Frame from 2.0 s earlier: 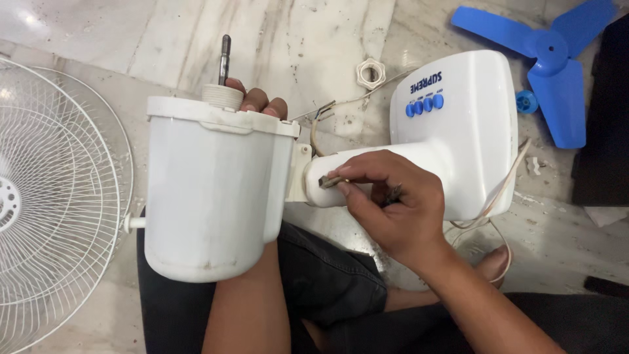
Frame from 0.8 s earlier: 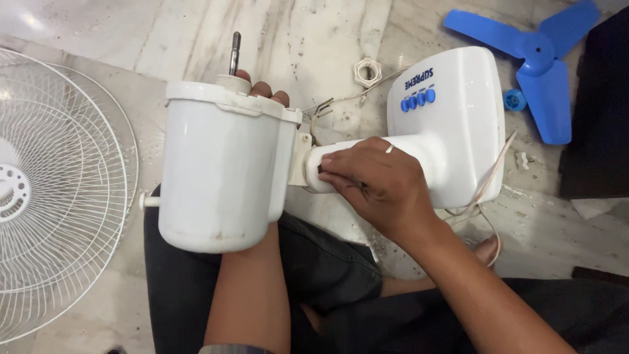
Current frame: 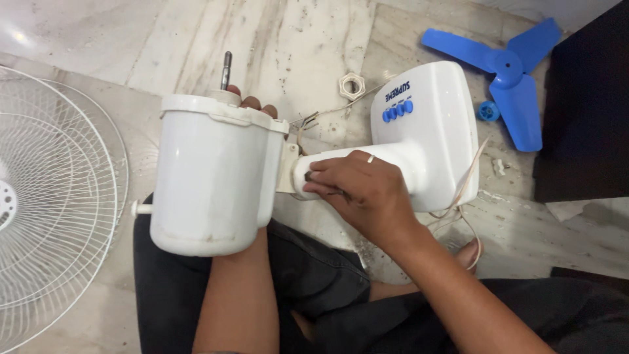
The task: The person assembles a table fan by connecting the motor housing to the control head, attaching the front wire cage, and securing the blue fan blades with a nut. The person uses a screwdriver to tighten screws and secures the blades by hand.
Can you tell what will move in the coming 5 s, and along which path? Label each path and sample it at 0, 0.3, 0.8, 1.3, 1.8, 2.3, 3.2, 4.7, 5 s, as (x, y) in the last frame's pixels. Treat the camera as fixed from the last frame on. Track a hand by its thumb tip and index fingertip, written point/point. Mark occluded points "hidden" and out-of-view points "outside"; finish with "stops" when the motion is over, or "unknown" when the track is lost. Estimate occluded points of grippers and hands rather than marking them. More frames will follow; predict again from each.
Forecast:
white fan motor housing: (214, 177) (214, 175) (213, 175) (209, 167) (213, 167) (212, 167) (215, 163) (272, 140) (272, 132)
white fan base with blue buttons: (421, 143) (422, 142) (419, 141) (417, 139) (415, 146) (417, 146) (415, 130) (465, 127) (464, 126)
small metal bolt: (309, 176) (308, 174) (308, 175) (301, 167) (306, 162) (306, 155) (308, 154) (337, 144) (331, 146)
left hand: (197, 108)/(228, 79) (195, 108)/(227, 79) (189, 111)/(224, 79) (183, 109)/(222, 75) (179, 103)/(222, 66) (172, 101)/(217, 63) (176, 97)/(230, 59) (263, 98)/(265, 78) (276, 87)/(267, 75)
right hand: (310, 186)/(316, 175) (318, 188)/(312, 178) (323, 182)/(314, 171) (311, 203)/(311, 167) (313, 192)/(312, 158) (313, 187)/(312, 155) (320, 186)/(315, 156) (350, 170)/(347, 131) (345, 173)/(341, 135)

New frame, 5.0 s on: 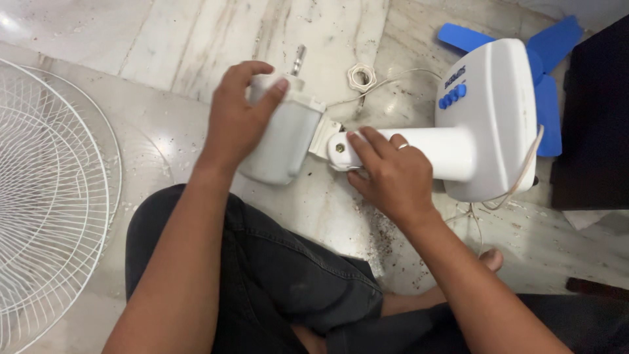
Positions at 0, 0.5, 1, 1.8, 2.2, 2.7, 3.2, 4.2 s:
white fan motor housing: (279, 133) (271, 113) (270, 115) (259, 108) stops
green screwdriver: hidden (354, 160) (396, 150) (376, 116) (361, 117) (364, 115) (371, 124) (359, 126)
left hand: (285, 86)/(274, 74) (330, 155)/(340, 128) (332, 166)/(334, 136) (323, 135)/(339, 105) (351, 127)/(350, 99) (354, 120)/(352, 107) (356, 127)/(365, 110) (357, 130)/(372, 119)
right hand: (353, 176)/(351, 136) (353, 174)/(352, 136) (388, 146)/(391, 103) (364, 132)/(355, 130) (357, 140)/(350, 146) (356, 145)/(354, 156) (359, 146)/(362, 145) (374, 170)/(378, 125)

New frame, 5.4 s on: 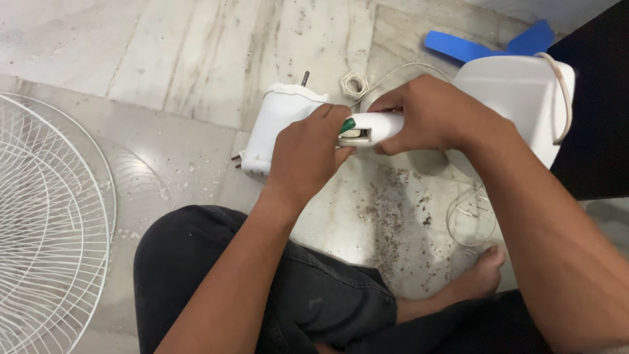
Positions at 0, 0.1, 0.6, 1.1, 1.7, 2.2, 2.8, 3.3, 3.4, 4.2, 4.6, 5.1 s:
white fan motor housing: (277, 128) (282, 132) (301, 145) (285, 115) (287, 155) (291, 158) (288, 159) (290, 161) (293, 159) (305, 155) stops
white fan base with blue buttons: (503, 110) (511, 106) (503, 89) (483, 89) (488, 116) (482, 107) (471, 104) (473, 104) (473, 102) (504, 112) stops
green screwdriver: (347, 125) (347, 122) (348, 76) (337, 45) (346, 75) (341, 100) hidden hidden hidden (541, 56) (521, 124) (545, 109)
white wing knob screw: hidden hidden hidden hidden hidden hidden hidden hidden hidden (513, 164) (513, 164) (557, 139)
left hand: (355, 151)/(346, 118) (356, 152)/(347, 120) (355, 118)/(346, 90) (339, 84)/(316, 70) (352, 101)/(330, 100) (346, 123)/(324, 120) (360, 113)/(316, 123) (358, 113)/(320, 125) (357, 109)/(320, 121) (534, 67)/(529, 60) (508, 128)/(502, 125) (516, 128)/(510, 128)
right hand: (386, 153)/(371, 118) (388, 152)/(372, 118) (385, 112)/(394, 83) (367, 64)/(388, 66) (370, 77)/(390, 94) (359, 97)/(390, 107) (358, 87)/(367, 99) (359, 91)/(367, 101) (361, 89)/(369, 96) (561, 84)/(564, 78) (524, 153)/(523, 149) (486, 166)/(485, 155)

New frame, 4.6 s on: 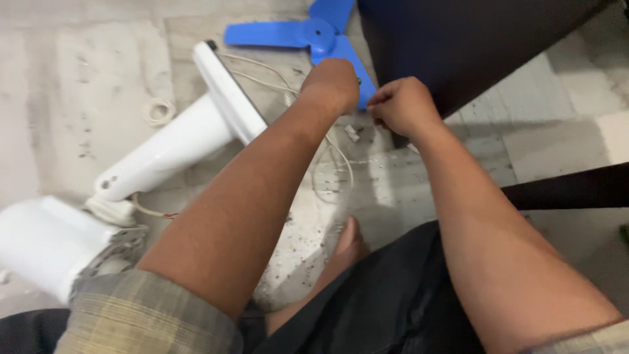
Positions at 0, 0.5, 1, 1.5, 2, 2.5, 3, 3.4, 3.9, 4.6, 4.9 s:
white fan motor housing: (54, 246) (54, 246) (54, 246) (40, 273) (80, 240) (84, 240) (91, 246) (78, 251) (69, 256) (56, 258) (69, 258)
white fan base with blue buttons: (221, 108) (221, 108) (221, 108) (190, 146) (188, 113) (180, 113) (185, 118) (160, 129) (142, 132) (124, 137) (143, 135)
green screwdriver: (358, 82) (352, 64) (344, 42) (112, 117) (119, 130) hidden hidden hidden hidden hidden hidden
white wing knob screw: (353, 133) (358, 97) (365, 48) (119, 99) (50, 173) (45, 181) (48, 182) (35, 186) (23, 188) (47, 189) (49, 189)
left hand: (346, 92)/(343, 90) (356, 88)/(355, 89) (349, 55)/(339, 47) (135, 127)/(126, 133) (129, 141)/(121, 143) (135, 154)/(134, 170) (134, 162)/(137, 182) (135, 162)/(127, 180) (135, 165)/(111, 184) (124, 166)/(108, 182) (118, 159)/(116, 179)
right hand: (371, 111)/(371, 106) (356, 134)/(352, 123) (373, 56)/(370, 37) (173, 105)/(164, 74) (113, 163)/(99, 144) (108, 178)/(86, 159) (105, 180)/(90, 160) (102, 184)/(85, 166) (98, 186)/(79, 169) (99, 207)/(92, 177) (103, 193)/(110, 172)

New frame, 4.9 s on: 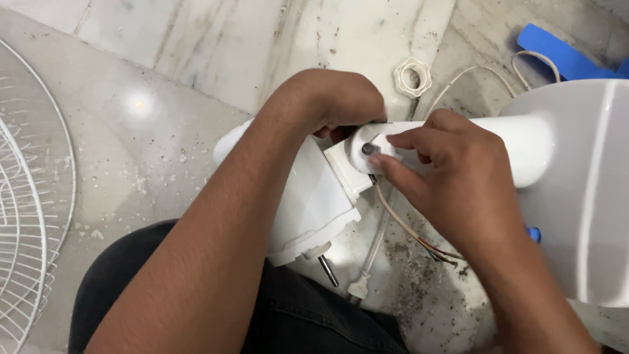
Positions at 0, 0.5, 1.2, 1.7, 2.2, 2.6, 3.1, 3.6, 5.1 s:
white fan motor housing: (297, 199) (297, 190) (289, 190) (286, 189) stops
white fan base with blue buttons: (560, 177) (553, 168) (546, 168) (543, 169) (540, 168) (540, 179) (534, 178) (533, 180) (529, 180)
white wing knob screw: (384, 147) (379, 152) (374, 147) (373, 143) (370, 143) (366, 142) (374, 156) (367, 152) (369, 152)
left hand: (377, 116)/(364, 136) (359, 112)/(352, 129) (346, 113)/(344, 130) (348, 114)/(344, 132) (346, 114)/(344, 130) (348, 118)/(342, 133) (357, 126)/(340, 138) stops
right hand: (380, 162)/(395, 142) (381, 168)/(375, 138) (378, 170)/(372, 116) (369, 172)/(395, 165) (361, 165)/(377, 129) (355, 154)/(383, 131) (358, 153)/(356, 125) (354, 166)/(382, 146) (358, 158)/(368, 143)

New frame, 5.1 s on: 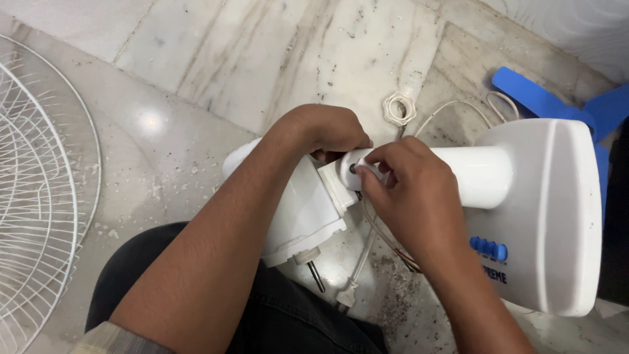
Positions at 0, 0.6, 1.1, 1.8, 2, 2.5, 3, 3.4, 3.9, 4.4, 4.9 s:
white fan base with blue buttons: (523, 202) (525, 199) (526, 198) (528, 198) (526, 197) (522, 196) (527, 197) (527, 195) (529, 192) stops
right hand: (362, 174)/(371, 161) (357, 187)/(373, 156) (360, 172)/(368, 153) (353, 171)/(382, 163) (360, 177)/(372, 154) (359, 185)/(366, 150) (369, 178)/(379, 163) (359, 180)/(370, 155) (366, 163)/(365, 147) (360, 171)/(378, 157) (366, 166)/(368, 141)

